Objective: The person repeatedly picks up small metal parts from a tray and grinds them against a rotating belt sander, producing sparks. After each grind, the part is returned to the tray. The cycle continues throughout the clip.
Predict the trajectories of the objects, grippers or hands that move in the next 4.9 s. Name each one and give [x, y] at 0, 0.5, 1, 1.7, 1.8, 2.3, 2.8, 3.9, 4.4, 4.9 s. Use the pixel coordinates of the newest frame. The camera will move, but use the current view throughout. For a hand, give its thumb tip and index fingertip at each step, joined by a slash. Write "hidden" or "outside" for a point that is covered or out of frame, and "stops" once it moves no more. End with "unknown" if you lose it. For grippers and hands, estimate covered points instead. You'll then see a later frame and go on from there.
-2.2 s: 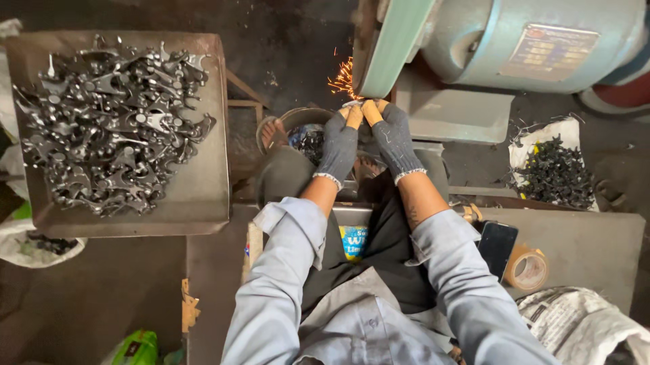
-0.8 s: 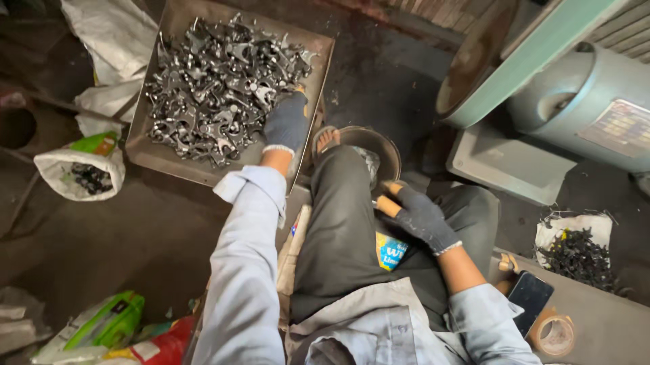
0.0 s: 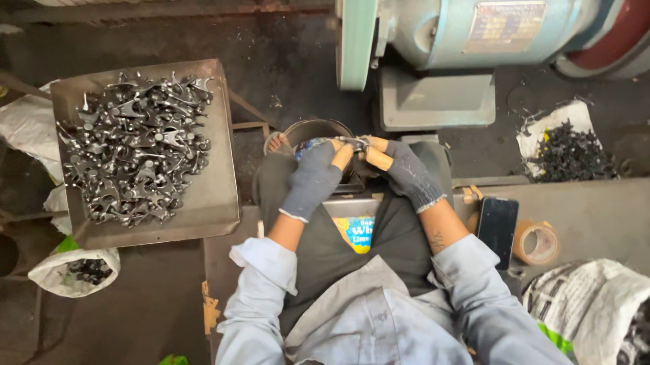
forked metal part: [352, 143] [343, 101] [357, 100] hidden hidden hidden hidden hidden hidden hidden
forked metal part: hidden hidden hidden hidden hidden [200, 126] [349, 156] [364, 96] hidden hidden
left hand: [353, 151]/[348, 145] [347, 114]/[352, 110] [361, 111]/[359, 112] [223, 138]/[223, 141] [224, 132]/[223, 139] [207, 135]/[202, 127] [352, 165]/[349, 163] [364, 104]/[365, 104] [216, 138]/[215, 137] [232, 142]/[223, 130]
right hand: [365, 146]/[353, 149] [354, 99]/[347, 109] [368, 102]/[361, 110] [332, 175]/[336, 156] [324, 187]/[327, 163] [329, 202]/[328, 179] [361, 160]/[357, 146] [371, 100]/[364, 106] [336, 177]/[339, 158] [324, 201]/[324, 179]

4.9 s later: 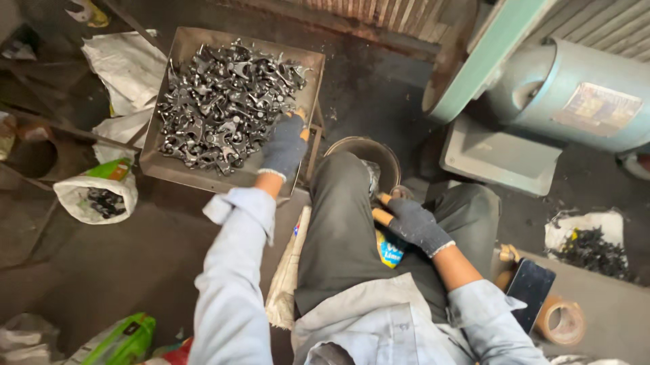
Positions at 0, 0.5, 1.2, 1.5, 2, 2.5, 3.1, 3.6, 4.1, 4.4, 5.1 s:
forked metal part: [295, 112] [419, 190] [419, 131] [426, 133] [442, 133] hidden hidden hidden hidden hidden hidden
forked metal part: hidden hidden hidden hidden hidden [285, 109] [419, 167] [419, 134] [438, 135] hidden hidden
left hand: [309, 131]/[305, 119] [415, 205]/[414, 173] [422, 140]/[424, 139] [423, 141]/[420, 139] [439, 141]/[434, 141] [290, 127]/[288, 118] [416, 172]/[416, 174] [415, 141]/[414, 140] [439, 138]/[436, 141] [331, 131]/[325, 131] [283, 141]/[281, 134]
right hand: [374, 211]/[378, 193] [432, 181]/[418, 178] [431, 133]/[420, 141] [434, 136]/[424, 143] [447, 138]/[439, 142] [379, 199]/[385, 182] [426, 172]/[415, 168] [427, 136]/[418, 145] [443, 138]/[435, 144] [424, 167]/[433, 157] [379, 211]/[387, 191]

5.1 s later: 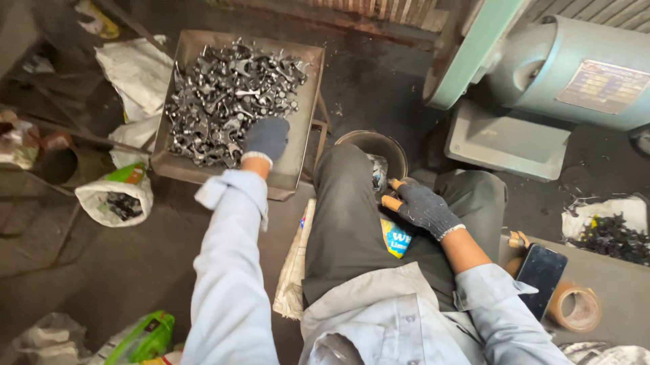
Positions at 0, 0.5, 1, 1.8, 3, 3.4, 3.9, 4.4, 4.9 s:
forked metal part: hidden [422, 172] [432, 124] [438, 124] hidden hidden hidden hidden hidden
forked metal part: hidden [284, 150] [284, 150] [284, 150] [419, 156] [422, 114] [438, 119] hidden hidden
left hand: [287, 136]/[285, 130] [424, 184]/[417, 156] [427, 138]/[430, 139] [434, 136]/[428, 137] [418, 161]/[415, 166] [419, 130]/[426, 124] [432, 133]/[429, 131] [353, 120]/[351, 116] [378, 141]/[373, 131]
right hand: [383, 199]/[391, 179] [433, 159]/[422, 155] [442, 131]/[432, 138] [447, 125]/[435, 130] [427, 163]/[417, 160] [432, 115]/[421, 123] [445, 125]/[434, 132] [430, 152]/[440, 141] [396, 164]/[398, 157]

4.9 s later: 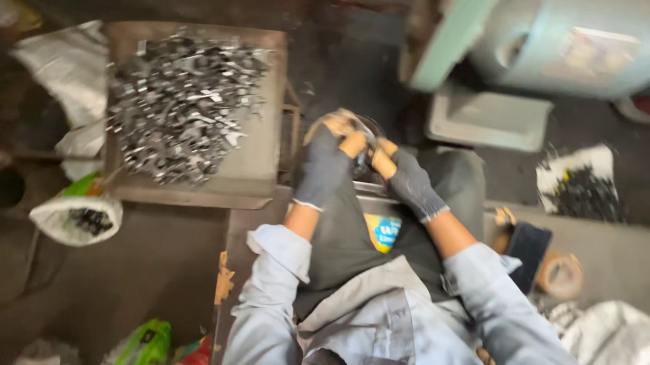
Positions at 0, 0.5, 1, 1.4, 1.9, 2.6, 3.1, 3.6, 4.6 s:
forked metal part: [364, 134] [407, 105] [411, 104] [423, 103] hidden hidden hidden hidden hidden
forked metal part: hidden [258, 107] [258, 107] hidden hidden [260, 97] [285, 114] [405, 147] [423, 103]
left hand: [355, 135]/[348, 124] [408, 116]/[412, 120] [407, 115]/[403, 114] [429, 107]/[427, 108] [265, 116]/[257, 116] [269, 121]/[262, 110] [291, 131]/[280, 116] [408, 154]/[410, 155] [420, 114]/[416, 113]
right hand: [376, 158]/[378, 147] [418, 112]/[407, 117] [420, 106]/[409, 116] [433, 107]/[425, 112] [372, 169]/[378, 153] [368, 190]/[373, 172] [365, 183]/[364, 164] [418, 149]/[406, 140] [433, 105]/[421, 109]

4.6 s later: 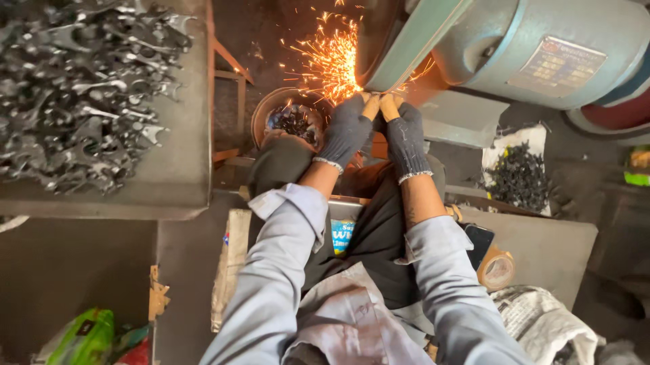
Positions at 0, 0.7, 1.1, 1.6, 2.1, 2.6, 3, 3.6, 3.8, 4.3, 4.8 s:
forked metal part: hidden hidden [120, 45] [329, 139] [363, 91] [368, 94] [375, 88] hidden hidden hidden hidden
forked metal part: hidden hidden hidden hidden hidden hidden hidden [159, 45] [261, 112] [353, 177] [357, 87]
left hand: [374, 104]/[370, 101] [149, 65]/[144, 62] [133, 63]/[132, 52] [319, 136]/[317, 125] [364, 102]/[368, 102] [366, 102]/[361, 99] [378, 101]/[371, 99] [186, 63]/[159, 51] [280, 126]/[256, 104] [349, 189]/[350, 171] [358, 98]/[356, 93]
right hand: [388, 98]/[375, 100] [321, 182]/[325, 155] [318, 192]/[325, 168] [338, 152]/[329, 137] [373, 99]/[360, 105] [378, 96]/[366, 103] [384, 101]/[377, 96] [312, 182]/[317, 155] [321, 157]/[309, 149] [354, 188]/[357, 159] [371, 94]/[357, 95]

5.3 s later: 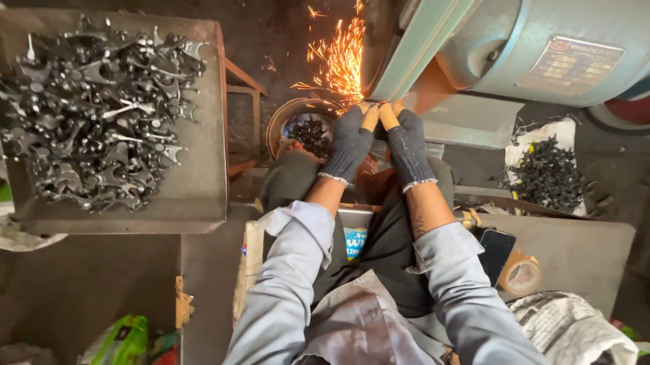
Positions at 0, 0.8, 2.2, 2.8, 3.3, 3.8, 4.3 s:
forked metal part: hidden hidden [361, 98] [384, 96] hidden hidden hidden
forked metal part: hidden hidden hidden hidden hidden [357, 165] [362, 99]
left hand: [370, 117]/[366, 112] [186, 64]/[186, 68] [362, 107]/[361, 102] [383, 107]/[382, 105] [181, 72]/[176, 70] [355, 172]/[351, 155] [363, 111]/[366, 107]
right hand: [385, 106]/[374, 112] [320, 197]/[323, 169] [374, 103]/[364, 114] [390, 109]/[389, 103] [339, 191]/[340, 169] [368, 174]/[357, 158] [376, 107]/[365, 110]

